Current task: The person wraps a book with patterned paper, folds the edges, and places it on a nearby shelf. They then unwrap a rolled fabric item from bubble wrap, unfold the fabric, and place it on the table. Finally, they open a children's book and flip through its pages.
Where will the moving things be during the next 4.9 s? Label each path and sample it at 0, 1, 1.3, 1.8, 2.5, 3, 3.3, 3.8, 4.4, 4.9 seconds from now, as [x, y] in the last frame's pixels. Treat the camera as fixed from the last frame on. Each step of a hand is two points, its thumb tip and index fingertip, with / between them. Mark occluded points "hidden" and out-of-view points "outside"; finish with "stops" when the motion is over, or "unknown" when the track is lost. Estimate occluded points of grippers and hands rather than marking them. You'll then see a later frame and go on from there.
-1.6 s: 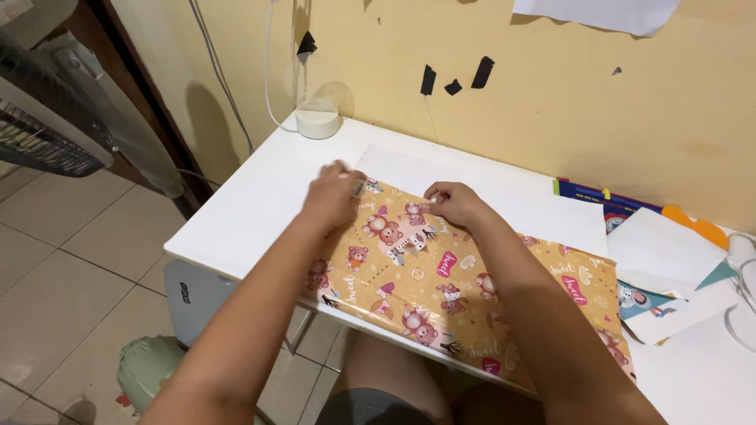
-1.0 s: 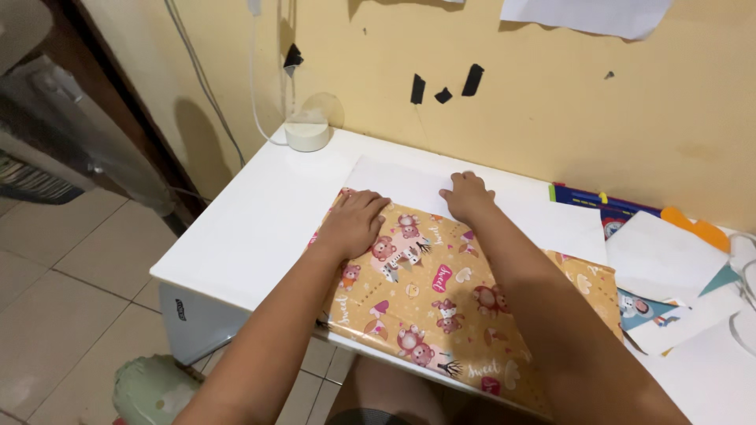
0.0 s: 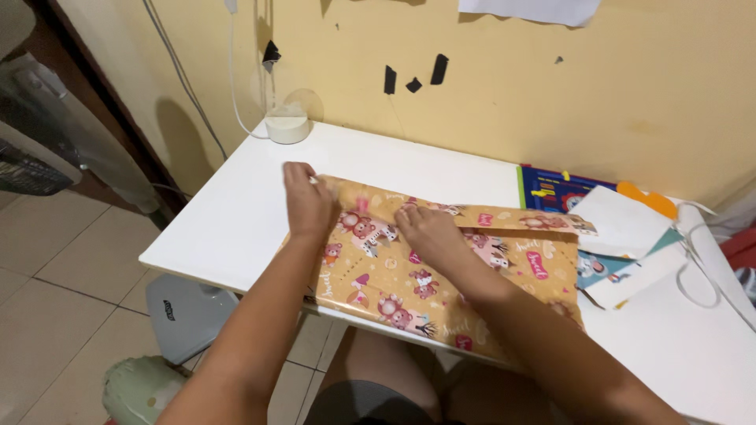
book wrapped in orange teddy-bear paper: [437, 269] [432, 270] [433, 268] [432, 251] [416, 245] [414, 247] [410, 247] [407, 242] [390, 233] [373, 226]
left hand: [320, 178]/[315, 172] [367, 208]/[361, 188] [364, 200]/[364, 185] [353, 199]/[361, 187] [335, 200]/[340, 187] [367, 214]/[355, 187] [367, 224]/[364, 196] [352, 206]/[358, 193] [335, 211]/[332, 196] [294, 229]/[263, 234]
right hand: [413, 226]/[402, 209] [519, 231]/[534, 226] [535, 233]/[550, 231] [545, 188]/[546, 183] [409, 188]/[425, 175] [459, 201]/[480, 181] [456, 247]/[468, 219] [494, 239]/[495, 228] [418, 291]/[411, 267] [430, 263]/[418, 251]

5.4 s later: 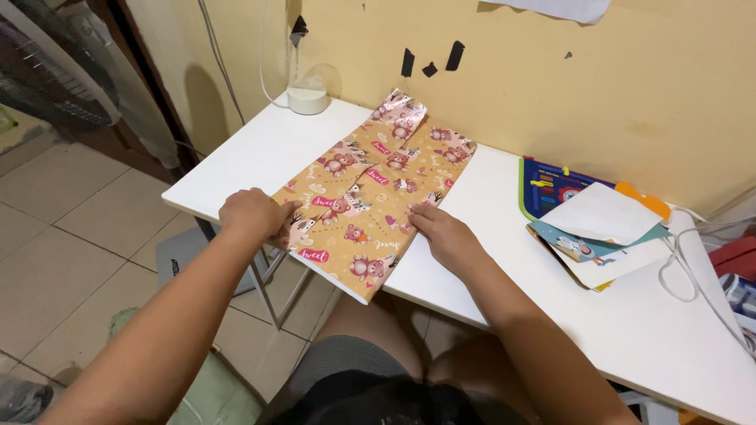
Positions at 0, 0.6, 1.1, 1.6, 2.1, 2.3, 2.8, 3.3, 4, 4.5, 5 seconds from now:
book wrapped in orange teddy-bear paper: [366, 197] [369, 201] [366, 196] [370, 184] [375, 197] [376, 199] [382, 162] [402, 137] [399, 138] [392, 184] [392, 174]
left hand: [301, 207]/[264, 222] [301, 204]/[293, 183] [266, 185]/[288, 191] [278, 212]/[301, 179] [326, 173]/[339, 182] [334, 175]/[344, 187] [332, 181]/[339, 175] [331, 157]/[334, 160] [342, 142]/[342, 163] [338, 175]/[331, 180] [390, 181]/[393, 166]
right hand: [424, 229]/[412, 218] [382, 297]/[367, 246] [405, 265]/[379, 238] [429, 245]/[412, 220] [430, 268]/[416, 233] [427, 265]/[427, 220] [443, 184]/[438, 165] [448, 161]/[447, 161] [453, 160]/[444, 164] [438, 191]/[452, 195] [391, 182]/[399, 163]

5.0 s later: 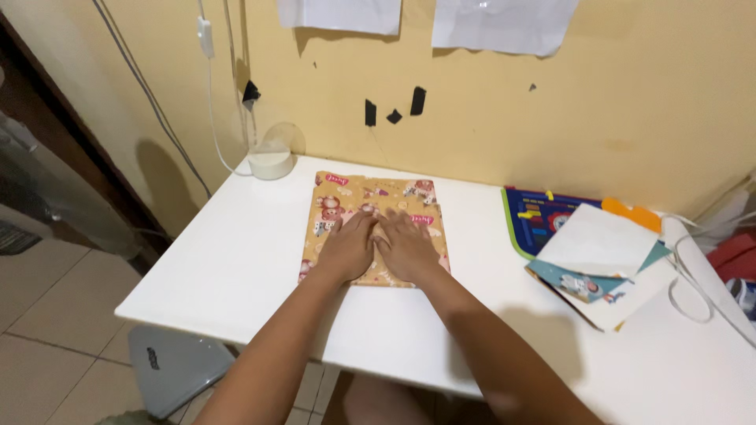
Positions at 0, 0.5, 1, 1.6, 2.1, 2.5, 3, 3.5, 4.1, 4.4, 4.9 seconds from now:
book wrapped in orange teddy-bear paper: [374, 229] [379, 231] [378, 226] [384, 245] [391, 244] [443, 247] [691, 283] outside outside outside outside
left hand: [374, 237]/[374, 219] [353, 212]/[329, 192] [331, 209]/[312, 214] [343, 223]/[322, 231] [351, 216]/[345, 224] [393, 215]/[390, 211] [618, 204]/[610, 206] outside outside outside outside
right hand: [376, 237]/[380, 215] [404, 215]/[429, 197] [418, 222]/[441, 228] [433, 242]/[455, 245] [446, 246]/[461, 256] [515, 245]/[520, 240] outside outside outside outside outside

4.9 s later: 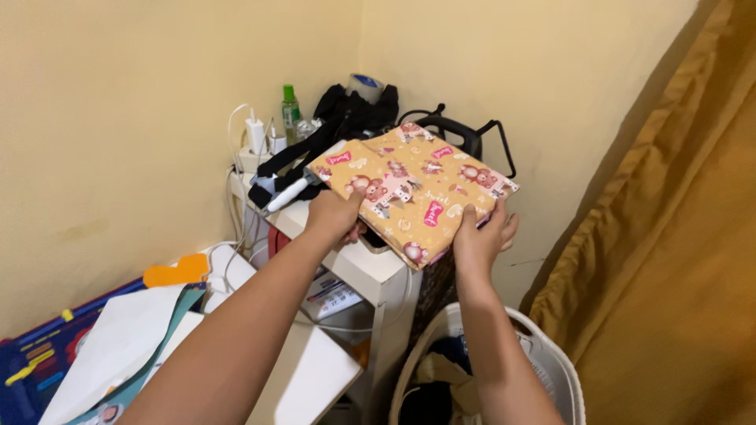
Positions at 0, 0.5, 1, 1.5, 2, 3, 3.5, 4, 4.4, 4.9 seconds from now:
blue and white printed packet: [332, 295] [332, 295] [332, 295] [332, 295] [332, 295] [332, 295] [318, 280] [305, 258] [300, 247] [290, 266]
left hand: [365, 190]/[358, 224] [352, 201]/[346, 221] [342, 209]/[327, 212] [340, 228]/[330, 223] [371, 348]/[373, 345] [277, 317]/[282, 312] [257, 305]/[258, 300] [252, 302]/[254, 298] [247, 289]/[251, 285] [224, 291]/[225, 287]
right hand: [469, 208]/[502, 199] [440, 214]/[445, 209] [430, 228]/[447, 237] [442, 245]/[473, 252] [432, 339]/[444, 332] [332, 308]/[342, 310] [347, 288]/[330, 277] [335, 268]/[318, 253] [328, 268]/[322, 262] [296, 276]/[292, 257]

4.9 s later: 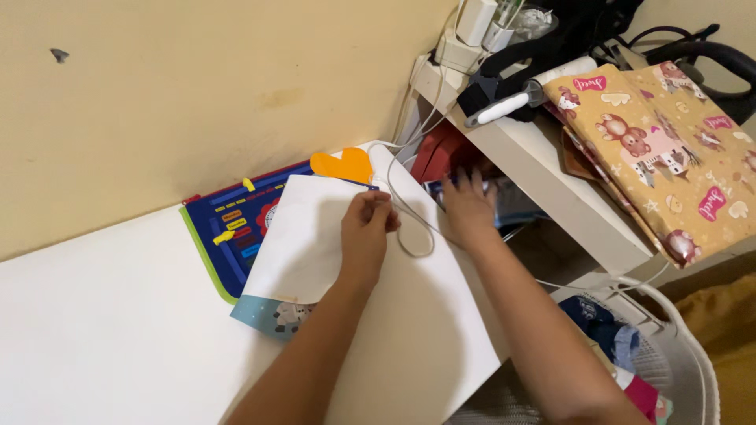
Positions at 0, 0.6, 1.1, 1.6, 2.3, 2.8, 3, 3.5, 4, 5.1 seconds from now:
rolled fabric in bubble wrap with orange tag: hidden hidden hidden hidden hidden [458, 183] [467, 166] [415, 201] [184, 301] outside
blue and white printed packet: [467, 195] [491, 222] stops
left hand: [388, 202]/[389, 198] [348, 195]/[354, 186] [338, 192]/[347, 185] [341, 195]/[348, 187] [350, 195]/[358, 186] [356, 196]/[362, 189] [353, 192]/[358, 186] [302, 208]/[311, 196] [50, 295]/[177, 271] outside
right hand: [448, 202]/[446, 178] [446, 185]/[447, 181] [451, 182]/[459, 177] [460, 170]/[465, 161] [450, 190]/[446, 183] [471, 161]/[474, 152] [480, 173]/[491, 162] [422, 220]/[424, 180] [213, 344]/[160, 312] [44, 411]/[29, 359]

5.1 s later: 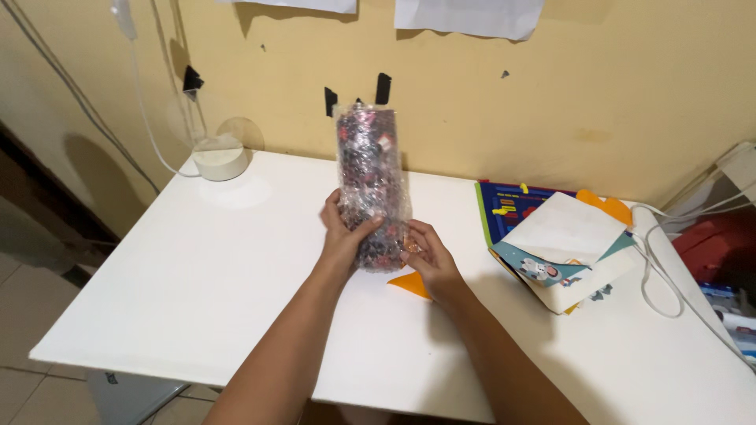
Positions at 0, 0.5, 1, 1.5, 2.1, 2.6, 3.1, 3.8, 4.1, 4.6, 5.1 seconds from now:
rolled fabric in bubble wrap with orange tag: [372, 189] [381, 198] [397, 207] [413, 220] [412, 213] [419, 203] [418, 240] [420, 243] [422, 240] [412, 239] [417, 231]
left hand: [380, 217]/[345, 191] [393, 241]/[345, 196] [401, 253]/[364, 200] [408, 261]/[377, 208] [408, 259]/[377, 206] [413, 255]/[380, 206] [402, 262]/[426, 238] [409, 269]/[415, 251] [412, 262]/[410, 248] [401, 262]/[409, 240] [372, 233]/[371, 224]
right hand: [404, 255]/[405, 225] [405, 223]/[397, 197] [413, 220]/[417, 209] [429, 245]/[430, 235] [421, 241]/[417, 225] [428, 239]/[430, 228] [436, 238]/[437, 231] [425, 249]/[417, 251] [418, 258]/[429, 249] [449, 238]/[448, 247] [460, 238]/[455, 238]

